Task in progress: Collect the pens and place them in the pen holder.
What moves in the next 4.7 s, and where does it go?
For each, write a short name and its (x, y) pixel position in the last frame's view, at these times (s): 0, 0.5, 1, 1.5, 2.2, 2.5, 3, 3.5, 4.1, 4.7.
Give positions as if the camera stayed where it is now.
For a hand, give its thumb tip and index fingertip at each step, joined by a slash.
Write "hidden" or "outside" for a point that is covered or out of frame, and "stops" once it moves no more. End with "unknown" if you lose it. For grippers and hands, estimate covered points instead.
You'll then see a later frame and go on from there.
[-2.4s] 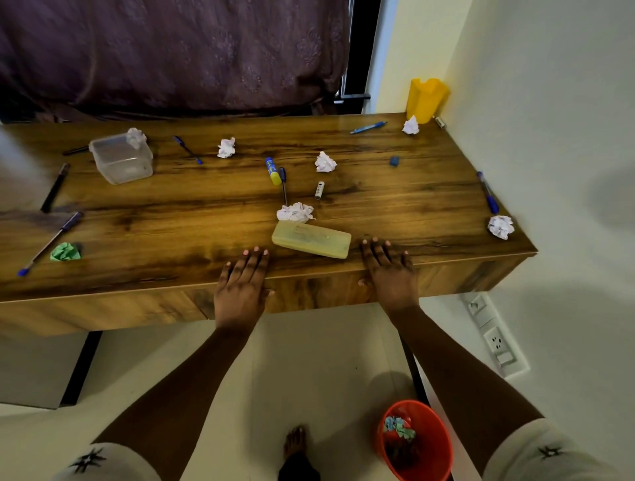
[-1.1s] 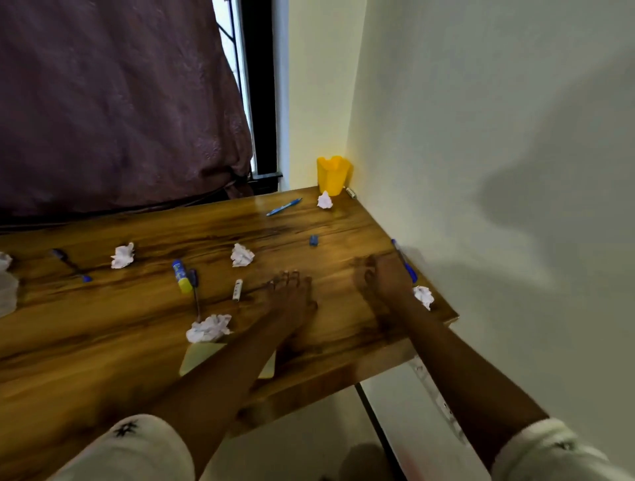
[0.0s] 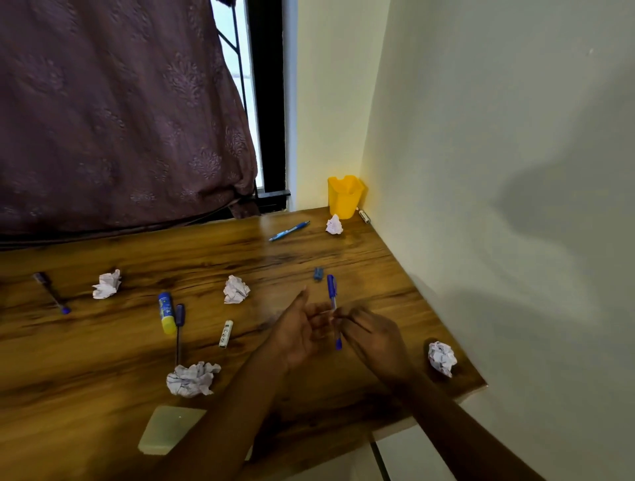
blue-capped ballpoint pen: (334, 311) (251, 300) (213, 305) (177, 336) (56, 392) (28, 401) outside outside outside hidden
light blue pen: (289, 231) (289, 231) (299, 227) (173, 314) (91, 388) (68, 395) outside outside outside hidden
blue-capped ballpoint pen: (180, 332) (180, 332) (180, 332) (181, 329) (183, 325) (180, 315) outside outside outside hidden
blue-capped ballpoint pen: (52, 294) (52, 294) (52, 294) (52, 294) (52, 294) (52, 294) (52, 294) (52, 294) (40, 289) outside
left hand: (309, 289)/(337, 307) (237, 277)/(253, 269) (206, 279)/(224, 271) (161, 296)/(194, 295) (40, 358)/(76, 338) (5, 364)/(67, 345) outside outside outside outside
right hand: (338, 326)/(331, 320) (310, 254)/(303, 239) (269, 240)/(264, 232) (197, 324)/(193, 320) (179, 330)/(194, 323) (160, 318)/(176, 321) outside (4, 335)/(8, 323) (47, 296)/(59, 289) outside

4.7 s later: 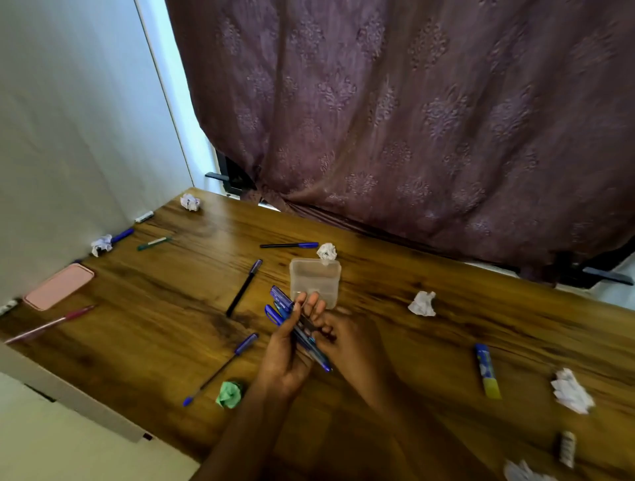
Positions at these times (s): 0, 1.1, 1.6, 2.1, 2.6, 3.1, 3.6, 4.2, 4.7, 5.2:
blue-capped ballpoint pen: (220, 370) (199, 331) (152, 337) (138, 326) (140, 314) (156, 310) hidden hidden hidden hidden
black pen: (244, 288) (244, 288) (244, 288) (242, 286) (202, 272) (178, 296) (193, 268) (196, 259) hidden hidden
black pen with blue cap: (289, 245) (289, 245) (289, 245) (289, 245) (289, 245) (289, 245) (289, 245) (243, 241) (191, 236) (160, 247)
bunch of pens: (298, 332) (161, 332) (164, 335) (150, 319) (152, 307) (166, 301) (176, 268) (181, 259) (177, 255) (143, 260)
left hand: (302, 306)/(314, 294) (159, 304)/(189, 307) (138, 287)/(190, 305) (141, 285)/(188, 293) (137, 279)/(193, 281) (168, 281)/(192, 278) (166, 250)/(207, 249) (173, 242)/(207, 242) (158, 227)/(201, 232) (132, 237)/(176, 238)
right hand: (310, 327)/(311, 319) (203, 288)/(212, 285) (134, 287)/(157, 279) (230, 287)/(254, 283) (195, 279)/(198, 282) (173, 290)/(181, 288) (256, 229)/(253, 238) (239, 221)/(239, 218) (198, 249)/(202, 251) (165, 255)/(176, 259)

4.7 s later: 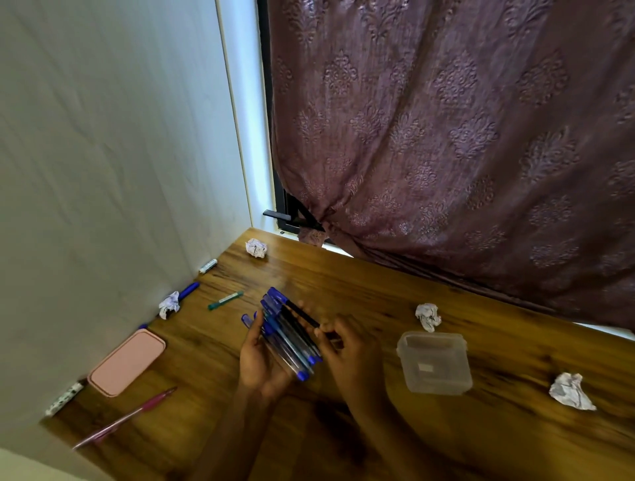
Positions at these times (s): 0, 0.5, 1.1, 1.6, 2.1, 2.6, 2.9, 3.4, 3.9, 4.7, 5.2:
black pen with blue cap: (298, 310) (261, 326) (47, 422) outside (7, 458) (35, 440) (41, 410) (71, 397) (76, 391) hidden hidden
pink pen: (125, 419) (125, 419) (134, 411) (106, 410) (71, 446) outside (33, 458) (58, 448) (61, 439) (75, 428) (152, 456)
blue-capped ballpoint pen: (184, 295) (184, 295) (184, 295) (184, 295) (184, 295) (184, 295) (184, 295) (194, 291) (185, 268) (73, 423) (81, 478)
bunch of pens: (285, 337) (250, 347) (34, 443) outside (5, 471) (18, 460) (26, 428) (54, 416) (57, 410) (87, 433) (91, 479)
left hand: (270, 307)/(302, 302) (245, 324)/(277, 311) (1, 419)/(70, 384) outside/(9, 431) outside/(44, 425) outside/(69, 397) outside/(81, 373) (17, 390)/(102, 366) (17, 386)/(105, 358) (36, 384)/(121, 368) (26, 418)/(129, 397)
right hand: (315, 332)/(319, 334) (274, 340)/(286, 344) (132, 390)/(123, 388) (103, 412)/(98, 402) unknown

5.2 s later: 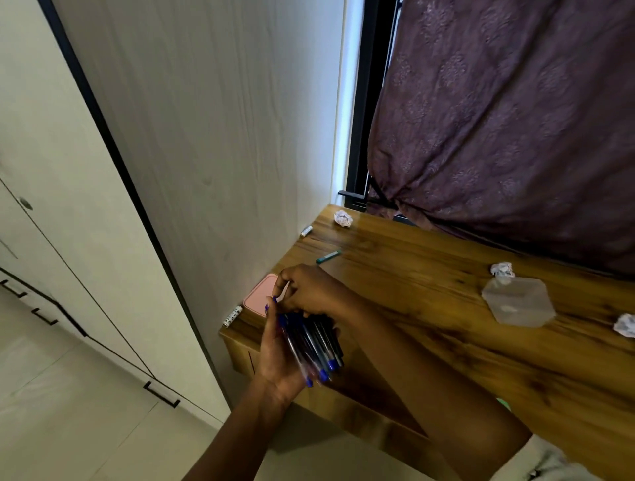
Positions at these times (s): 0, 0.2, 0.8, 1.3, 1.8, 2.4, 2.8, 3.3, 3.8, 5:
pink pen: (345, 338) (378, 345) (493, 370) outside outside outside outside outside hidden hidden
bunch of pens: (311, 345) (320, 343) (506, 356) outside outside outside outside outside outside outside
left hand: (277, 296)/(319, 299) (295, 306)/(326, 302) (529, 341)/(524, 332) outside outside outside outside outside outside outside
right hand: (277, 306)/(275, 294) (299, 309)/(286, 298) (522, 353)/(508, 358) outside outside outside outside outside outside outside

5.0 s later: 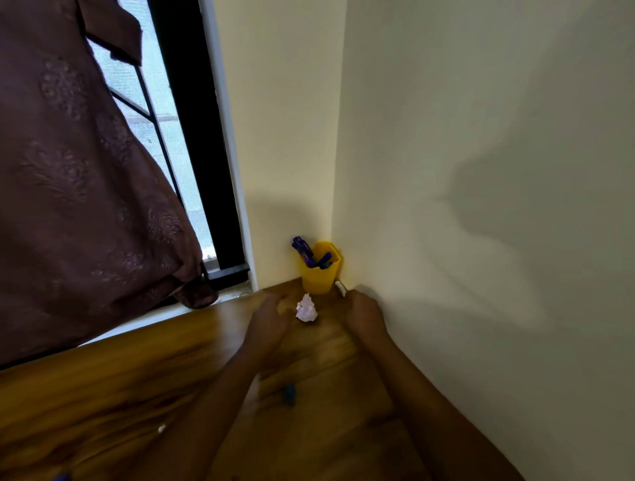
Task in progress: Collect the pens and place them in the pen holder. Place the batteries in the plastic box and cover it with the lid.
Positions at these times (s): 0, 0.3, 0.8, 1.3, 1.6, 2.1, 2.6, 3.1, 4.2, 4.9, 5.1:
white battery: (341, 289) (341, 289) (345, 290) (349, 291) (316, 311) outside outside outside outside hidden hidden
left hand: (291, 306)/(286, 292) (281, 344)/(272, 321) (280, 344)/(271, 321) (280, 346)/(272, 322) (266, 320)/(275, 320) (136, 438)/(186, 444) outside outside outside unknown
right hand: (347, 304)/(346, 299) (341, 308)/(339, 303) (341, 309)/(342, 300) (339, 307)/(340, 301) (311, 331)/(314, 290) outside/(119, 451) outside outside outside unknown

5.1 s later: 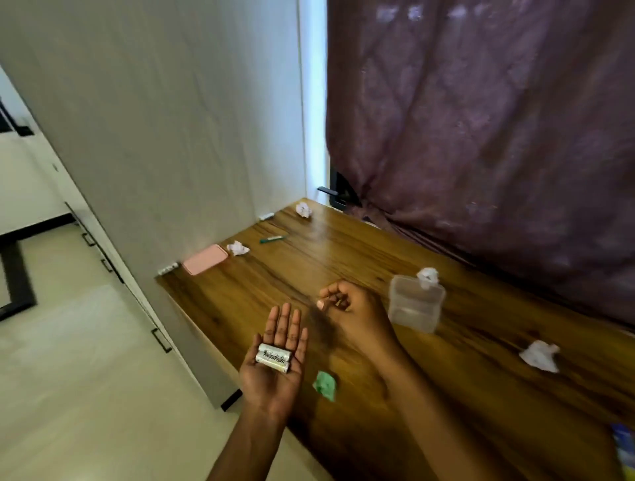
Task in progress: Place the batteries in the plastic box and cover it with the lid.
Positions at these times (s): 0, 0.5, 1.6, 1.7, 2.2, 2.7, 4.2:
white battery: (272, 363) (186, 291) (195, 270) (193, 269) (176, 287) (110, 319) (263, 302)
white battery: (275, 354) (188, 285) (199, 264) (196, 262) (179, 280) (115, 311) (268, 296)
white battery: (266, 216) (266, 216) (216, 243) (213, 253) (183, 274) (117, 303) (276, 294)
white battery: (168, 268) (168, 268) (168, 268) (168, 268) (168, 268) (167, 267) (286, 292)
left hand: (264, 331)/(283, 308) (185, 262)/(203, 257) (197, 244)/(221, 244) (194, 242)/(219, 243) (176, 260)/(196, 255) (98, 297)/(127, 287) (272, 269)/(301, 281)
right hand: (318, 302)/(318, 299) (254, 237)/(261, 231) (223, 252)/(209, 234) (220, 259)/(203, 244) (185, 231)/(177, 209) (154, 267)/(177, 250) (286, 285)/(281, 257)

